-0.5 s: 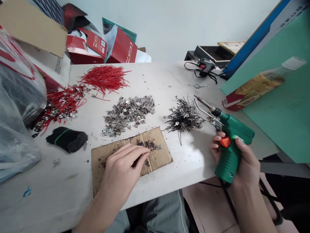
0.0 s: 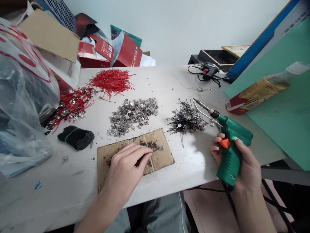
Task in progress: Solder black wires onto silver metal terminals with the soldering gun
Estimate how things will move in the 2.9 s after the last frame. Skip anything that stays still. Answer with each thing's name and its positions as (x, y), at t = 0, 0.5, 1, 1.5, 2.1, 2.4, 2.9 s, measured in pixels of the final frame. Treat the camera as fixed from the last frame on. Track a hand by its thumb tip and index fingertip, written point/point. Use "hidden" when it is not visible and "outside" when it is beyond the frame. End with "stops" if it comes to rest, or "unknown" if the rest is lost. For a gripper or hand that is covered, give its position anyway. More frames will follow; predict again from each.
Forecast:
green soldering gun: (233, 140) (233, 140) (237, 139) (239, 142) stops
silver metal terminal: (162, 148) (161, 148) (180, 120) hidden hidden hidden hidden
short black wire: (154, 151) (153, 151) (173, 122) hidden hidden hidden hidden
silver metal terminal: hidden hidden hidden (142, 121) (150, 118) (161, 137) (165, 142)
left hand: (149, 152)/(153, 155) (147, 153)/(152, 152) (169, 129)/(173, 124) (140, 123)/(141, 121) (148, 122)/(150, 123) (157, 146)/(160, 141) (166, 150)/(165, 144)
right hand: (234, 139)/(225, 132) (233, 138)/(224, 132) (239, 139)/(229, 132) (243, 140)/(231, 132) (242, 139)/(230, 130) (242, 141)/(231, 131) (243, 141)/(234, 133)

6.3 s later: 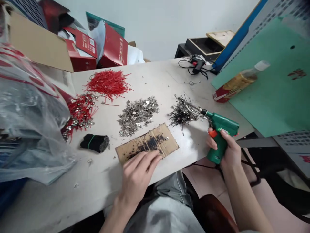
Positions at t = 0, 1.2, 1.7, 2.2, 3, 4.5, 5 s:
green soldering gun: (221, 130) (216, 168) (217, 170) (218, 171) (215, 170) hidden hidden
short black wire: (161, 154) (161, 138) (161, 136) (161, 137) (161, 139) (163, 140) (162, 142)
left hand: (158, 159)/(161, 156) (158, 142)/(160, 136) (161, 140)/(164, 132) (159, 142)/(162, 136) (159, 144)/(162, 139) (161, 143)/(164, 140) (159, 144)/(160, 143)
right hand: (222, 132)/(216, 129) (206, 173)/(201, 175) unknown

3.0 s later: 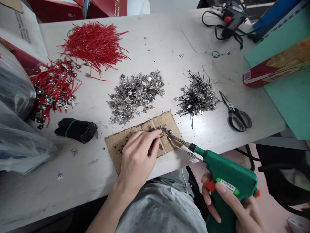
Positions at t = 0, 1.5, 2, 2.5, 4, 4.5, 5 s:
green soldering gun: (229, 179) hidden hidden (225, 179) hidden hidden (261, 181)
short black wire: (163, 133) (165, 134) (163, 136) (153, 138) (164, 134) stops
left hand: (158, 139)/(164, 134) (162, 138)/(166, 135) (159, 139)/(161, 138) (149, 143)/(152, 140) (160, 137)/(164, 137) stops

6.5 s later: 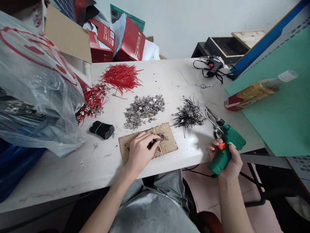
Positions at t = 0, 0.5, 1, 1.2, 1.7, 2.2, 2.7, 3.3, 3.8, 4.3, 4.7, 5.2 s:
silver metal terminal: (166, 138) (166, 138) (166, 138) (165, 138) (190, 114) hidden hidden hidden hidden hidden hidden hidden
short black wire: (161, 139) (161, 139) (160, 138) (159, 137) (185, 114) hidden hidden hidden hidden hidden hidden hidden
silver metal terminal: hidden hidden hidden hidden hidden (147, 119) (151, 120) (158, 121) (165, 134) (168, 135) (169, 136) (165, 139)
left hand: (158, 141)/(160, 140) (158, 141)/(160, 141) (158, 140)/(160, 139) (157, 139)/(158, 138) (184, 120)/(186, 117) (148, 122)/(148, 119) (151, 121)/(152, 122) (158, 121)/(158, 120) (163, 131)/(164, 133) (165, 137)/(169, 137) (168, 137)/(170, 137) (162, 152)/(156, 133)

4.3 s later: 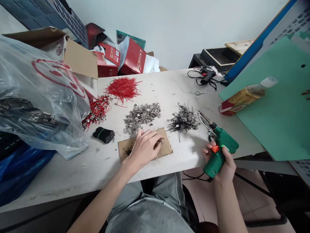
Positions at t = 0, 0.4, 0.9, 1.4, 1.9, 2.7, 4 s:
silver metal terminal: (162, 139) (163, 140) (159, 143) (159, 143) (159, 145) (152, 142) (152, 142)
left hand: (160, 141)/(163, 141) (163, 141)/(165, 141) (157, 156)/(152, 138) (157, 155)/(154, 142) (158, 146)/(159, 147) (147, 145)/(151, 144) (149, 140)/(152, 140)

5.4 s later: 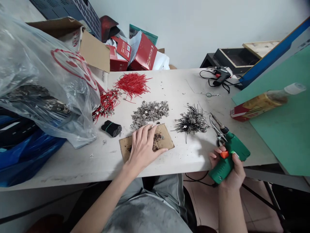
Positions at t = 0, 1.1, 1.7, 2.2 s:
silver metal terminal: (161, 137) (170, 145) (165, 147) (165, 147)
scorched cardboard piece: (146, 142) (149, 150) stops
left hand: (167, 147)/(158, 127) (169, 146)/(168, 147) (117, 136)/(115, 131) (117, 135)/(115, 132)

